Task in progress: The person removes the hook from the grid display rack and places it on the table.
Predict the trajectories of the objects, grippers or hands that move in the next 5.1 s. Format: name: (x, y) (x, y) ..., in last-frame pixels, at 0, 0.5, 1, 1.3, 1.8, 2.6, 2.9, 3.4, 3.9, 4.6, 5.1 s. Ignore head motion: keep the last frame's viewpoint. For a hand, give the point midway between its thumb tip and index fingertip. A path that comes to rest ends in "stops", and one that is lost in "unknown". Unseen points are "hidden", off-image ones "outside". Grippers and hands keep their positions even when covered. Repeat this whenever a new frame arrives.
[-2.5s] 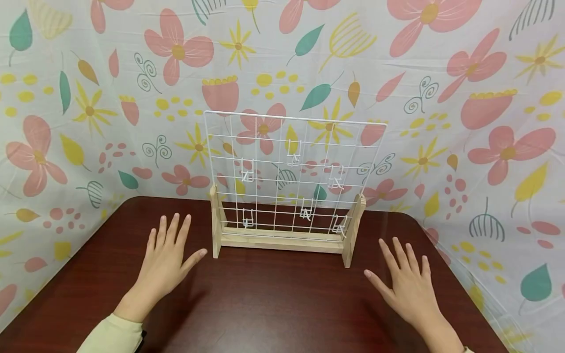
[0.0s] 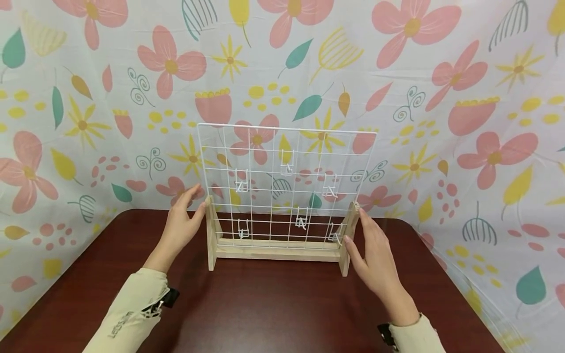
right hand: (362, 223) (358, 218) (355, 223) (352, 229) (348, 238) (348, 240) (348, 239) (349, 239) (349, 237) (351, 233) (353, 233)

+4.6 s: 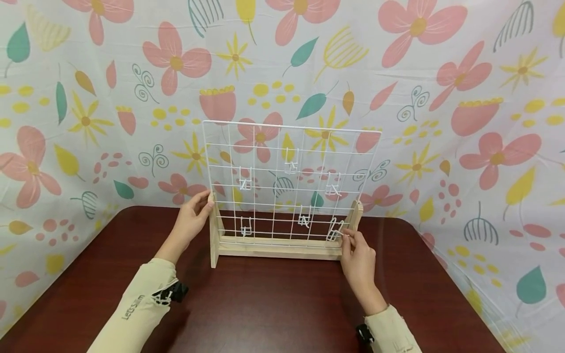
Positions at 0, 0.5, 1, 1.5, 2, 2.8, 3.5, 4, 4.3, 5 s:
white metal hook: (335, 230) (337, 230) (338, 228) (340, 226) (338, 228) (339, 240) (338, 255) (336, 266) (336, 271) (333, 275)
right hand: (354, 232) (356, 232) (356, 230) (358, 229) (357, 231) (359, 248) (357, 258) (354, 269) (352, 274) (349, 277)

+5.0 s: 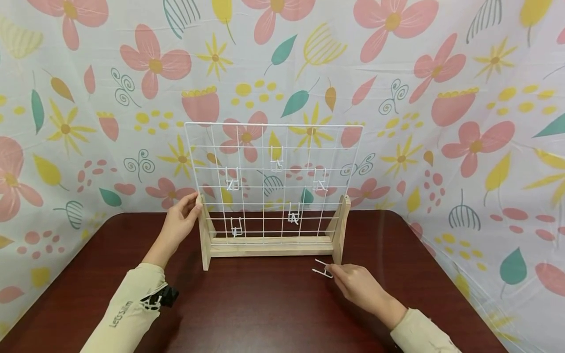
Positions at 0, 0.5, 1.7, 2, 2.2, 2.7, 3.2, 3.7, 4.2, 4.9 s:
white metal hook: (323, 270) (323, 272) (324, 279) stops
right hand: (339, 271) (336, 274) (334, 296) (334, 299) (332, 299) (331, 301) (330, 294) (336, 260) (340, 238) (340, 211)

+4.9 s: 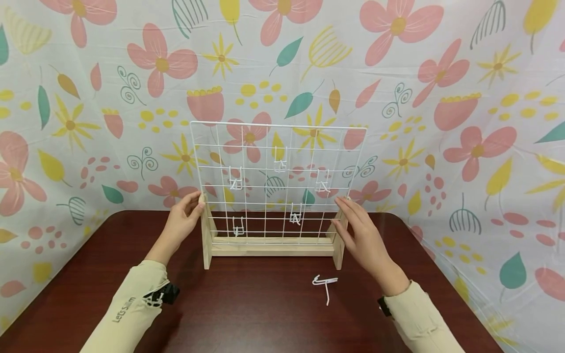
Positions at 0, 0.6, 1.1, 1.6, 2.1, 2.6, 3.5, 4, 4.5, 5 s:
white metal hook: (323, 182) (323, 182) (323, 182) (323, 180) (323, 178) (324, 176) (324, 179) (322, 185) (317, 194) (313, 203)
right hand: (343, 212) (337, 196) (335, 189) (332, 187) (332, 185) (333, 184) (335, 189) (334, 197) (331, 207) (328, 216)

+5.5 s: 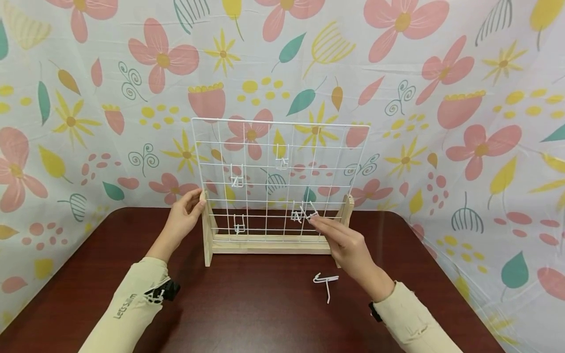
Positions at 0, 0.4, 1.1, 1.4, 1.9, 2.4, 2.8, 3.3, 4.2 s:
white metal hook: (309, 214) (305, 219) (300, 230) (298, 234) (297, 242) (296, 248) (295, 254) (295, 258) (295, 271)
right hand: (325, 225) (320, 232) (318, 244) (315, 247) (315, 254) (315, 259) (315, 266) (311, 270) (308, 284)

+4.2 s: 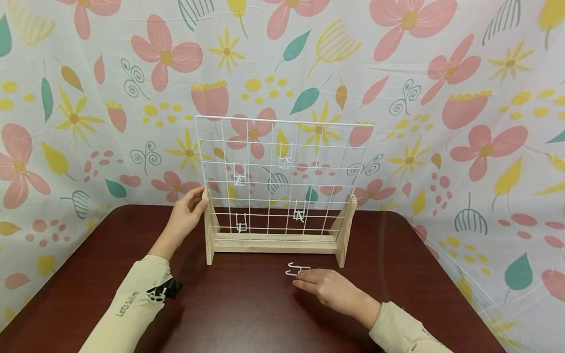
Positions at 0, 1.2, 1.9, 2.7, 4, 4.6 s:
right hand: (311, 283) (309, 296) (308, 301) (307, 302) (312, 232) (310, 221)

